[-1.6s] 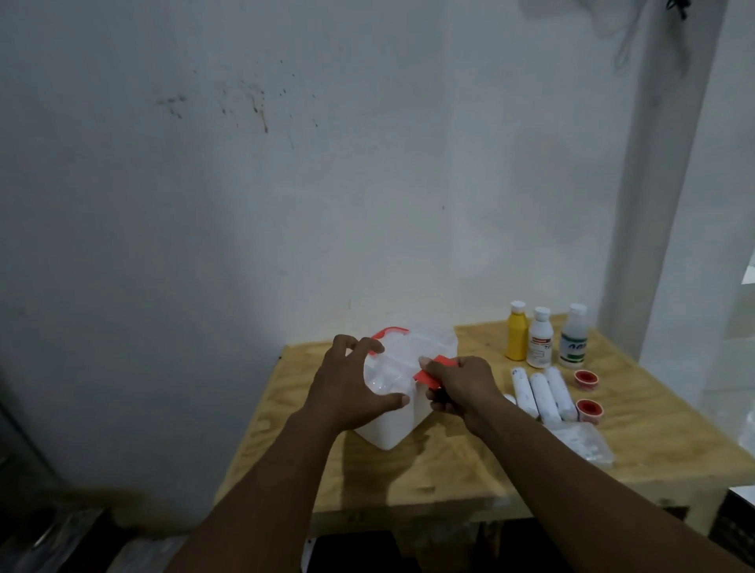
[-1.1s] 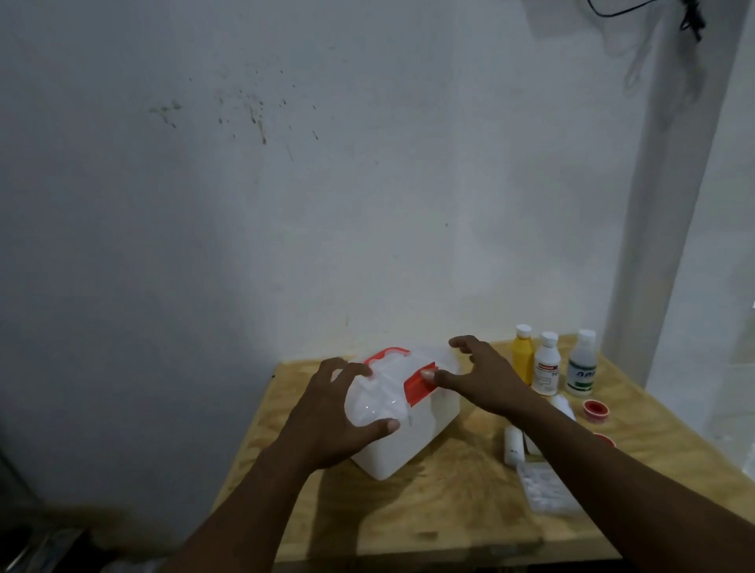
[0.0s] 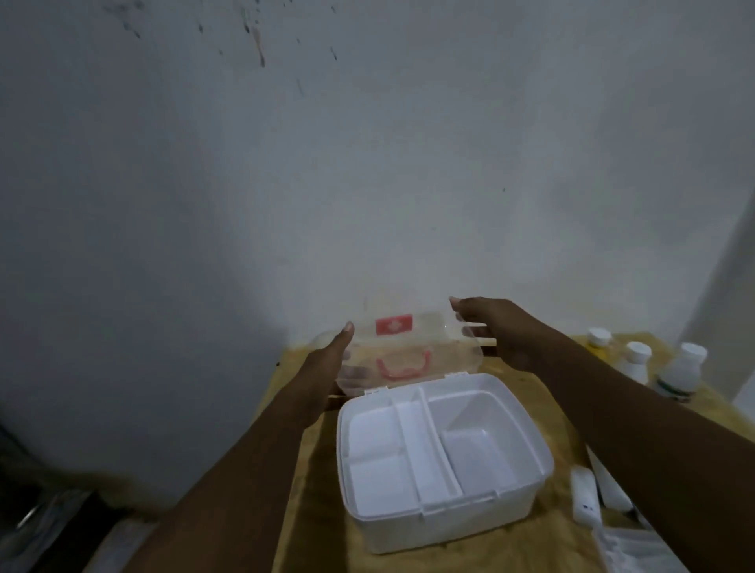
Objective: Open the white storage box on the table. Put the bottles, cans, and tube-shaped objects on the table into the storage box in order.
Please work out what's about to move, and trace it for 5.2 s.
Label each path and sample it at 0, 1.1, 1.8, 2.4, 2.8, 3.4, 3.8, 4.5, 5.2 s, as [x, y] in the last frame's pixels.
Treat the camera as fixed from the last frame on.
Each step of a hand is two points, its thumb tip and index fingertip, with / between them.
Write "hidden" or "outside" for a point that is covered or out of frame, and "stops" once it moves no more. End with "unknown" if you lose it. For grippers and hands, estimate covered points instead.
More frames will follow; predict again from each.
white first aid storage box with hinged lid: [436, 455] [446, 486] [454, 467] [458, 471] [460, 475] [455, 479] stops
flat clear plastic packet: [637, 552] [637, 552] outside outside [605, 335] [491, 450] [483, 453] hidden hidden
left hand: [353, 323]/[356, 354] [357, 432]/[343, 414] [373, 426]/[361, 406] [375, 429]/[360, 408] [363, 420]/[360, 435] stops
right hand: [449, 303]/[448, 311] [538, 428]/[535, 413] outside/[645, 540] outside/[627, 524] [601, 332]/[646, 308] [482, 455]/[494, 415] [492, 434]/[497, 416] [457, 410]/[445, 444] [467, 445]/[452, 459]

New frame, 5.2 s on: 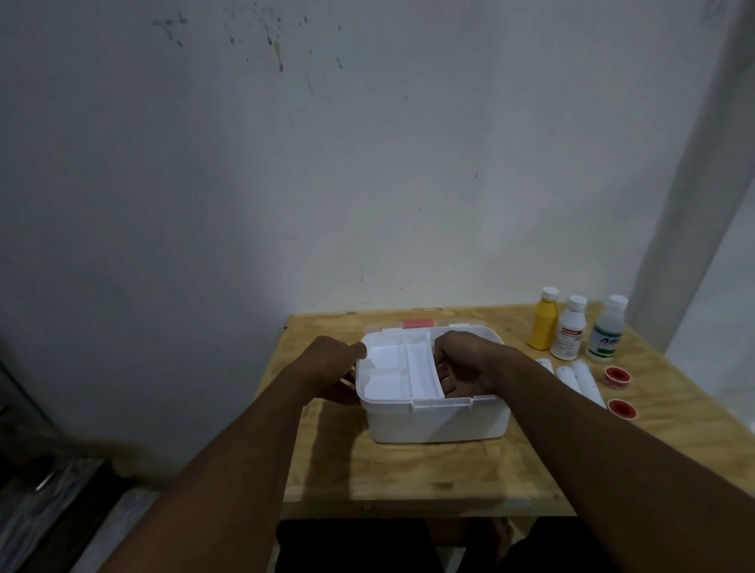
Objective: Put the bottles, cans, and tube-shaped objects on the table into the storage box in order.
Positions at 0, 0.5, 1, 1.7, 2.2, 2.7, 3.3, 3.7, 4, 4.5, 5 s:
white first aid storage box with hinged lid: [431, 391] [436, 383] [437, 380] [422, 396] [431, 392] [444, 378] [442, 381] [428, 395] [445, 386] [462, 372] [463, 370]
short white bandage roll: [535, 411] [535, 411] [532, 411] [390, 366] [406, 367] stops
long white bandage roll: [545, 367] [545, 367] [545, 367] [545, 367] [545, 367] [538, 376] [454, 307] [421, 350] [438, 357] [445, 347] [445, 347]
left hand: [364, 353]/[362, 367] [363, 344]/[357, 367] [361, 343]/[357, 368] [368, 340]/[369, 365] [371, 340]/[368, 367] [373, 337]/[370, 365] [374, 337]/[376, 364] [374, 337]/[377, 364] [384, 334]/[380, 364] [393, 330]/[392, 361] [395, 330]/[392, 356]
right hand: [442, 366]/[429, 372] [488, 325]/[492, 323] [519, 396]/[531, 391] [391, 353]/[404, 352] [414, 326]/[429, 335] [532, 377]/[544, 370] [446, 306]/[462, 287] [421, 350]/[431, 343] [449, 324]/[455, 329] [560, 316]/[561, 288] [544, 290]/[541, 281]

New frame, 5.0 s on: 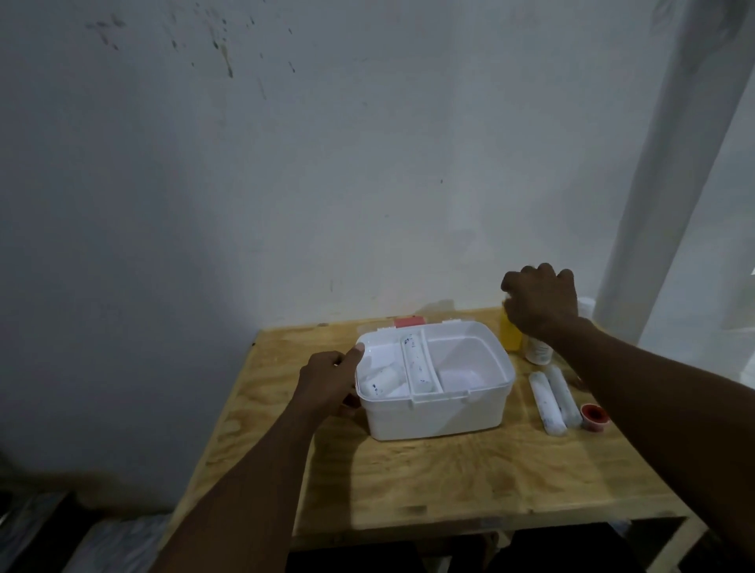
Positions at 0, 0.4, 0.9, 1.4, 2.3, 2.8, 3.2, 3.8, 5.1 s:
yellow bottle with white cap: [510, 327] [461, 309] [437, 358] [436, 356] [429, 354] [428, 354] [435, 356] stops
small red and white tape roll: [588, 384] [588, 384] hidden hidden hidden hidden hidden [598, 385] [631, 332]
small red and white tape roll: [593, 417] [593, 417] [593, 417] [593, 417] [593, 417] [593, 417] [593, 417] [593, 417] [607, 362]
left hand: [362, 344]/[362, 372] [362, 344]/[364, 373] [359, 344]/[354, 376] [359, 344]/[355, 375] [351, 341]/[346, 374] [352, 342]/[350, 373] [349, 334]/[345, 366] [519, 350]/[515, 336] [616, 367]/[602, 361]
right hand: [514, 294]/[510, 286] [474, 266]/[471, 262] [435, 332]/[425, 321] [433, 327]/[427, 317] [422, 332]/[418, 312] [419, 327]/[425, 317] [434, 309]/[446, 294] [594, 367]/[585, 362] [623, 336]/[632, 337]

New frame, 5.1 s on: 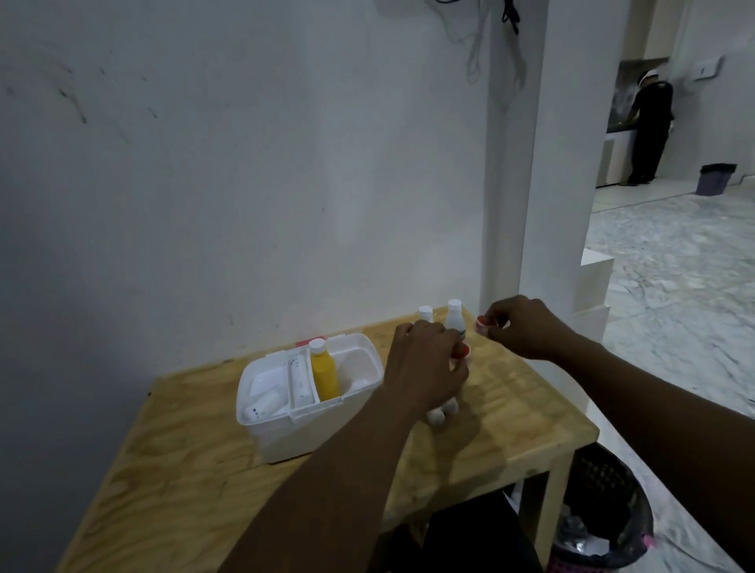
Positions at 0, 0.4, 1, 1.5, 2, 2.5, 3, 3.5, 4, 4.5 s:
long white bandage roll: [435, 415] [435, 415] [435, 415] [435, 415] [435, 415] [424, 377] [421, 378] [445, 343] [324, 341] [324, 378]
long white bandage roll: [451, 406] [451, 406] [451, 406] [451, 406] [451, 406] [448, 386] [470, 389] [471, 327] [355, 323] [342, 376]
small red and white tape roll: [484, 324] [355, 295] [271, 365] [275, 368] [276, 369] [276, 369] [276, 369] [276, 369] hidden hidden
small red and white tape roll: [461, 352] [296, 319] [250, 367] [258, 381] [256, 382] [256, 382] [256, 382] [256, 382] hidden hidden
left hand: [466, 355]/[459, 352] [304, 315]/[297, 318] [255, 365]/[253, 363] [267, 375]/[259, 369] [404, 364]/[401, 345] [443, 407]/[437, 396] [444, 406]/[445, 398] [453, 348]/[447, 336] [326, 335]/[325, 324] [324, 386]/[333, 375]
right hand: [476, 328]/[486, 328] [347, 297]/[357, 297] [261, 361]/[268, 356] [272, 355]/[273, 347] [426, 343]/[420, 336] [451, 392]/[441, 388] [465, 413]/[461, 388] [474, 328]/[470, 319] [365, 315]/[360, 304] [350, 379]/[344, 369]

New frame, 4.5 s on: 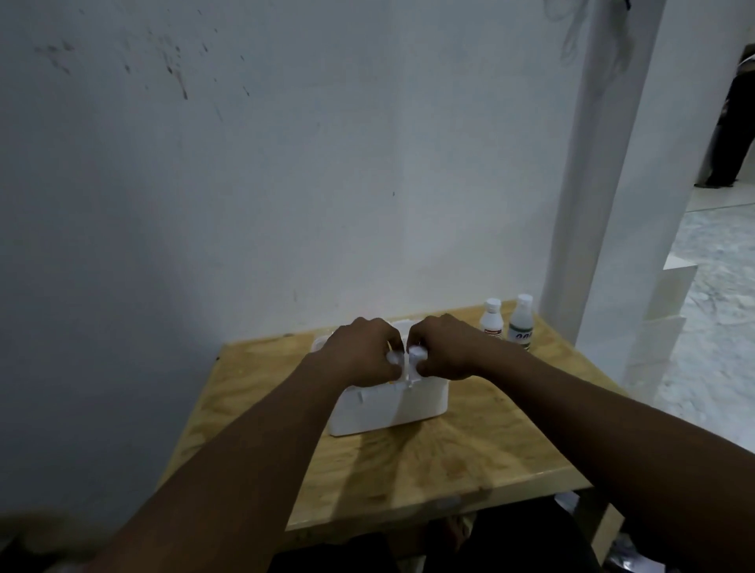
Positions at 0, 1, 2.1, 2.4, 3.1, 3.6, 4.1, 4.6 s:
left hand: [395, 368]/[401, 358] [398, 371]/[402, 361] [401, 371]/[402, 357] [400, 376]/[405, 355] [402, 371]/[411, 357] [398, 346]/[407, 347] [471, 318]/[471, 294] [500, 315]/[502, 299]
right hand: [419, 364]/[412, 354] [412, 357]/[413, 355] [417, 350]/[414, 348] [418, 355]/[413, 349] [418, 350]/[413, 351] [421, 338]/[419, 341] [513, 292]/[514, 278] [521, 312]/[517, 300]

